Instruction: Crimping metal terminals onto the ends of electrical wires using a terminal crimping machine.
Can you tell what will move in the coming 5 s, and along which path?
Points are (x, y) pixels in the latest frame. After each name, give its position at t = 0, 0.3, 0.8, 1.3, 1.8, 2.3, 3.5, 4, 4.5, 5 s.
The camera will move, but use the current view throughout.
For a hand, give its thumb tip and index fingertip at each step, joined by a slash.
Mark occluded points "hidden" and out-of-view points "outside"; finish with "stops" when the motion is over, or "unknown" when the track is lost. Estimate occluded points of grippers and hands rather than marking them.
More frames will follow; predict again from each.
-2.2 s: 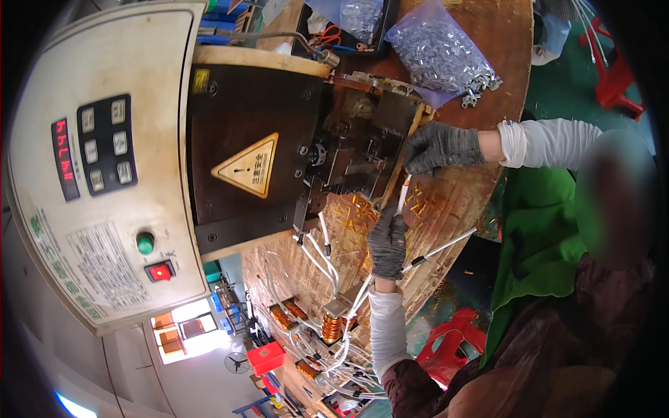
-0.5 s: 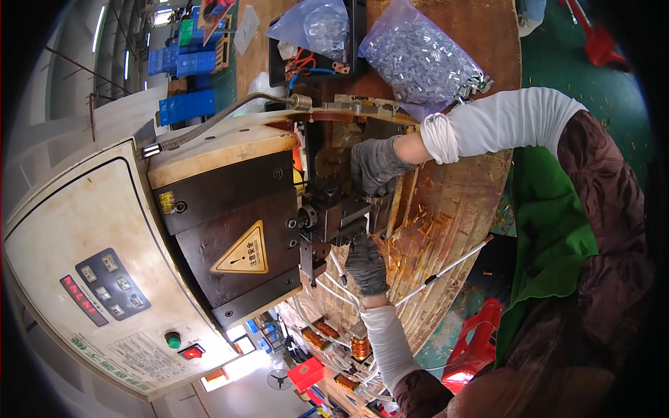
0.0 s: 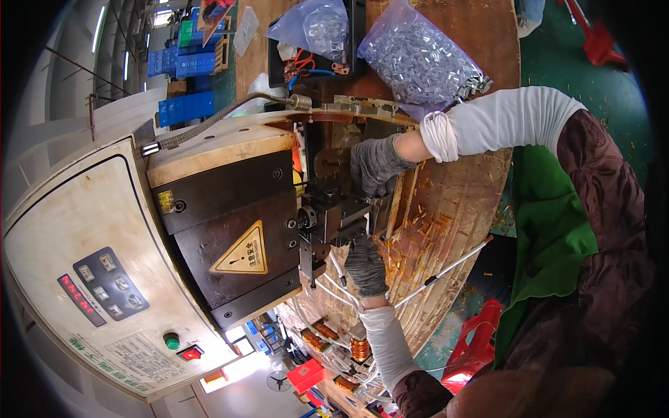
metal ring terminal: hidden hidden (402, 206) (471, 250) (428, 237) (478, 233) (473, 234) (473, 234) (473, 234) hidden
metal ring terminal: hidden hidden hidden hidden hidden hidden hidden hidden (436, 177) (417, 260)
small handful of metal terminals: hidden hidden hidden hidden hidden hidden (460, 117) (447, 169) stops
left hand: (368, 240)/(363, 232) (369, 239)/(364, 232) (362, 255)/(358, 239) (385, 299)/(377, 290) (428, 284)/(413, 272) (392, 282)/(386, 272) (409, 269)/(409, 261) (416, 272)/(410, 263) (417, 264)/(414, 253) (418, 272)/(420, 262)
right hand: (369, 195)/(364, 193) (370, 194)/(366, 192) (401, 196)/(397, 194) (476, 233)/(467, 230) (436, 210)/(431, 206) (494, 208)/(488, 205) (464, 119)/(462, 105) (467, 139)/(456, 134) (452, 190)/(445, 184) (422, 254)/(416, 248)

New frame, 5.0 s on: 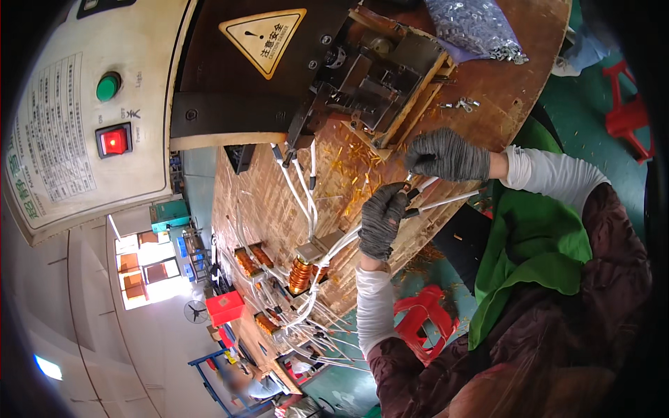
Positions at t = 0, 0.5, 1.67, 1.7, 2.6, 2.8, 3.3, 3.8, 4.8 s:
copper coil transformer with white leads: (305, 272) (305, 275) (300, 271) (300, 275) (310, 254) (308, 244) (308, 240) (309, 241) (332, 238)
left hand: (402, 195)/(405, 187) (403, 196)/(404, 188) (347, 243)/(326, 225) (338, 251)/(314, 235) (315, 251)/(305, 231) (314, 246)/(304, 226) (307, 234)/(297, 213) (311, 235)/(299, 219) (317, 198)/(318, 191)
right hand: (416, 172)/(412, 165) (412, 178)/(406, 174) (422, 184)/(417, 179) (421, 184)/(417, 179) (410, 151)/(407, 147) (401, 156)/(399, 154) (394, 164)/(393, 162) (405, 167)/(404, 165) (406, 145)/(403, 143)

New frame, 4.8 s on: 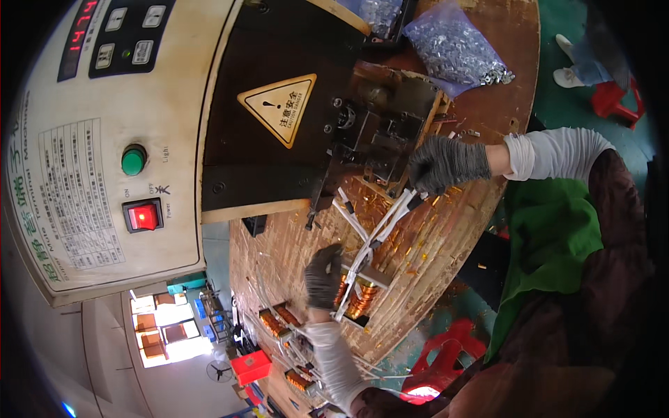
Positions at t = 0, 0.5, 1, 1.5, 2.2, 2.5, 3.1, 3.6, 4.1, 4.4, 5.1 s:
copper coil transformer with white leads: (358, 298) (352, 296) (346, 291) (342, 288) (339, 292) (339, 301) (352, 293) (352, 301) (357, 277) (371, 275) (354, 259)
metal ring terminal: hidden (402, 193) (398, 182) (393, 168) (408, 164) (416, 174) hidden hidden hidden hidden (406, 147)
left hand: (334, 260)/(333, 253) (386, 228)/(379, 219) (377, 225)/(373, 217) (375, 213)/(370, 203) (392, 209)/(386, 201) (397, 221)/(385, 208) (350, 290)/(336, 271) (354, 296)/(341, 280) (349, 274)/(340, 252) (354, 245)/(350, 234) (383, 210)/(378, 193)
right hand: (412, 193)/(409, 192) (409, 190)/(403, 189) (406, 174)/(398, 174) (400, 162)/(397, 156) (413, 157)/(404, 155) (420, 178)/(412, 175) (429, 182)/(418, 179) (436, 181)/(426, 181) (429, 145)/(421, 143) (422, 150)/(413, 148) (406, 143)/(395, 146)

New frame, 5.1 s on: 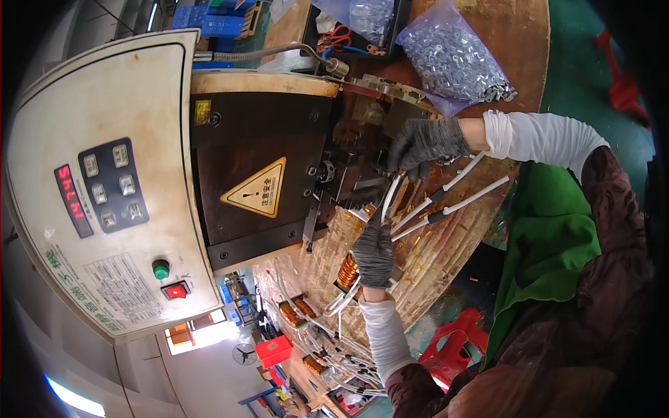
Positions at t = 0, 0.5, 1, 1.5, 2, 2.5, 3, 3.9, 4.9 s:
copper coil transformer with white leads: (352, 274) (379, 278) (379, 280) (376, 281) (377, 284) (375, 280) (381, 285) (359, 295) (364, 282)
metal ring terminal: (402, 173) hidden hidden hidden hidden hidden (408, 188) (446, 236) (475, 225)
left hand: (382, 227)/(378, 211) (365, 231)/(363, 213) (361, 232)/(360, 214) (360, 233)/(359, 217) (359, 233)/(358, 218) (362, 232)/(361, 218) (377, 248)/(378, 229) (405, 267)/(406, 251) (366, 282)/(345, 254)
right hand: (402, 170)/(392, 171) (386, 169)/(379, 171) (381, 168)/(375, 167) (380, 167)/(376, 165) (376, 170)/(377, 167) (381, 170)/(380, 167) (406, 166)/(406, 167) (455, 240)/(455, 232) (486, 230)/(482, 225)

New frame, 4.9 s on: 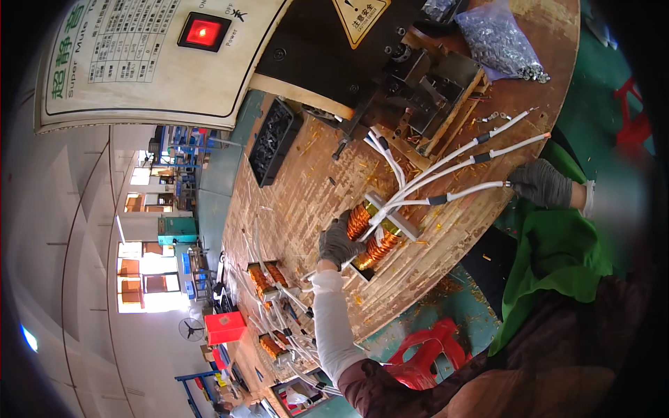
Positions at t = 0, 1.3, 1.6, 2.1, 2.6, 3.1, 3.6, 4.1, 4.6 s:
copper coil transformer with white leads: (373, 234) (362, 271) (370, 269) (377, 264) (384, 255) (391, 255) stops
metal ring terminal: hidden hidden hidden hidden (485, 121) (491, 123) (490, 143) (492, 144) (484, 144)
left hand: (367, 244)/(350, 208) (466, 157)/(463, 139) (471, 159)/(468, 151) (479, 184)/(483, 174) (477, 169)/(481, 160) (478, 156)/(480, 148) (478, 149)/(479, 142) (476, 154)/(477, 142) (478, 155)/(473, 142)
right hand: (520, 190)/(515, 185) (507, 153)/(501, 146) (478, 145)/(474, 152) (499, 182)/(502, 176) (509, 120)/(502, 116) (500, 121)/(496, 119) (500, 142)/(493, 144) (502, 141)/(494, 145) (495, 141)/(490, 142)

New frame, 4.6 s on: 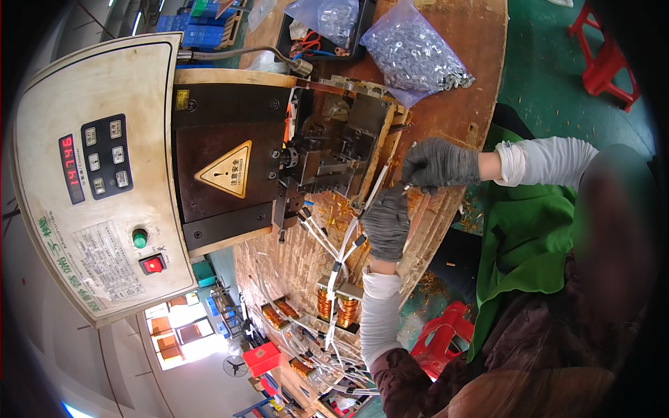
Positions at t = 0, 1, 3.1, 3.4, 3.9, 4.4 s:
copper coil transformer with white leads: (338, 307) (322, 299) (319, 303) (311, 313) (343, 292) (347, 293)
metal ring terminal: (406, 188) (356, 165) (359, 171) (411, 188) (426, 165) hidden
left hand: (404, 196)/(398, 184) (342, 209)/(342, 196) (353, 215)/(348, 198) (334, 255)/(316, 242) (331, 297)/(318, 281) (345, 294)/(335, 281)
right hand: (414, 183)/(411, 183) (359, 159)/(355, 160) (368, 161)/(364, 160) (420, 182)/(413, 176) (425, 223)/(416, 212) (345, 246)/(347, 242)

